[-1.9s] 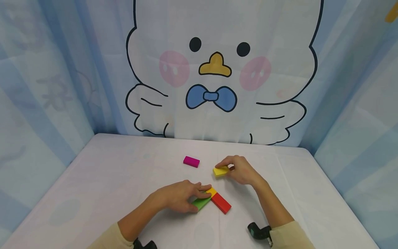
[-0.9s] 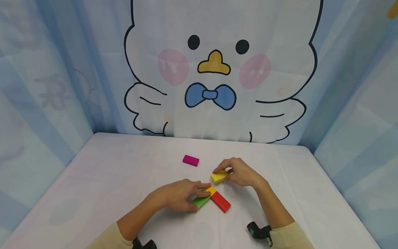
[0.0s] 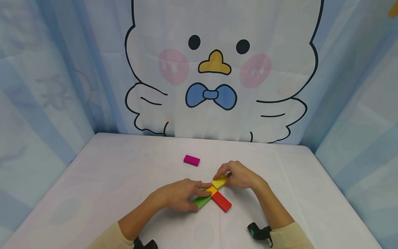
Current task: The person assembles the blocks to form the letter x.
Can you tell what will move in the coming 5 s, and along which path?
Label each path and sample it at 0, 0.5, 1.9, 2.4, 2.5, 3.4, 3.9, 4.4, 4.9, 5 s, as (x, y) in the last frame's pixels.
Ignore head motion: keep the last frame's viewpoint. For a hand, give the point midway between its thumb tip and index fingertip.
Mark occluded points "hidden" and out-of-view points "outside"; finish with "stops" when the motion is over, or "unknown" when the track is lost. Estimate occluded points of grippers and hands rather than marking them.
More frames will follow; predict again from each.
right hand: (220, 180) (220, 181) (219, 181) (219, 181) (219, 181) (220, 183) (220, 189) (220, 193) (219, 196) (219, 196)

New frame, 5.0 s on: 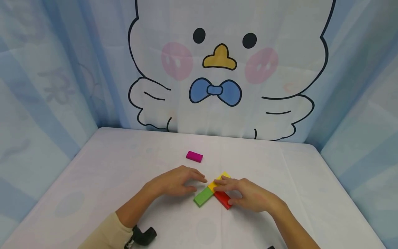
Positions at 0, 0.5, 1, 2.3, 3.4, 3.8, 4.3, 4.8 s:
left hand: (202, 185) (202, 185) (201, 182) (201, 158) (200, 158) (199, 159) (200, 160) (201, 162)

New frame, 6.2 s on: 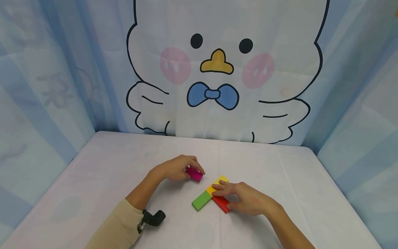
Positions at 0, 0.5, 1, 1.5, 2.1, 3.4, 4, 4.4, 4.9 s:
magenta rectangular block: (194, 174) (194, 177) (196, 178) (198, 179) (201, 181) stops
left hand: (199, 175) (198, 177) (199, 179) (202, 180) (204, 181) stops

